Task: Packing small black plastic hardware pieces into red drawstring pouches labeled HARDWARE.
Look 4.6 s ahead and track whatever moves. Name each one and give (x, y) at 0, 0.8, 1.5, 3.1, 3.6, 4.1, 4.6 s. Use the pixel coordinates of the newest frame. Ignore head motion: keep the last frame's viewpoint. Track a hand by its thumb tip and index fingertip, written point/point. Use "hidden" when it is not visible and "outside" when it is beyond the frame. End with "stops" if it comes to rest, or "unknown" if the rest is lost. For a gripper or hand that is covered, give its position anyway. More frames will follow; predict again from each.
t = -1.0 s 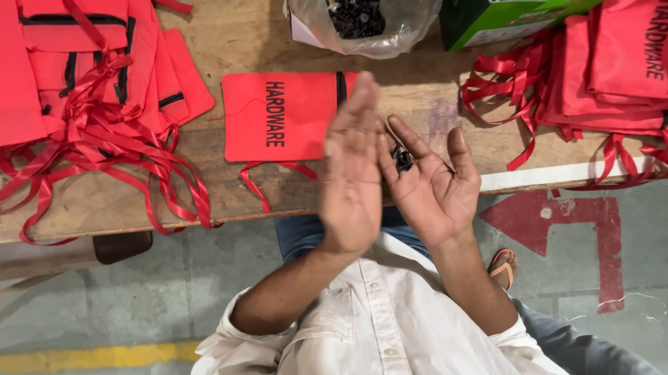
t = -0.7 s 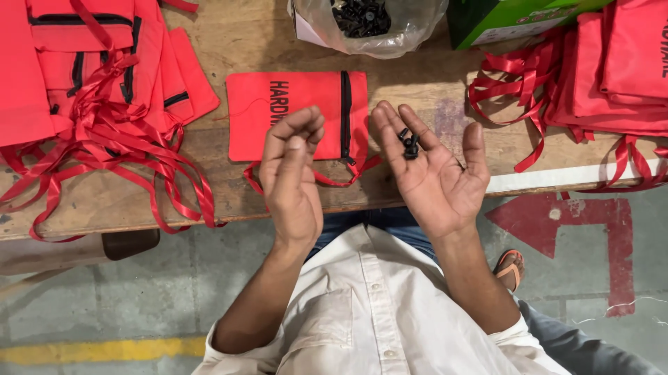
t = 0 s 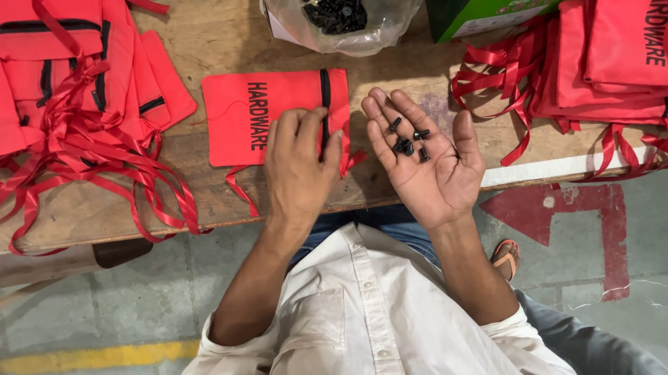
red HARDWARE zipper pouch: (276, 117) (275, 121) (276, 122) (319, 116) (300, 145) (275, 166) (283, 162)
left hand: (337, 136)/(320, 108) (327, 127)/(317, 123) (323, 122)/(307, 123) (295, 111)/(287, 104) (270, 133)/(265, 123) (247, 138)/(242, 129) (271, 139)/(266, 128)
right hand: (469, 110)/(396, 95) (470, 116)/(390, 100) (468, 117)/(390, 102) (375, 18)/(290, 78) outside unknown

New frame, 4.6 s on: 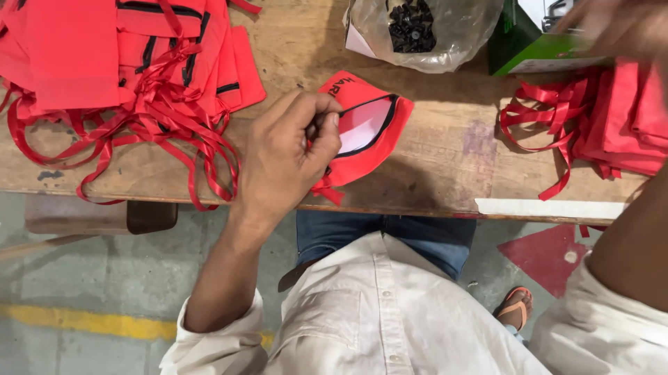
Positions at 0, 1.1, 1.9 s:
red HARDWARE zipper pouch: (358, 128) (342, 124) (345, 125)
left hand: (334, 124)/(332, 113) (340, 180)/(347, 153) (343, 200)/(350, 162)

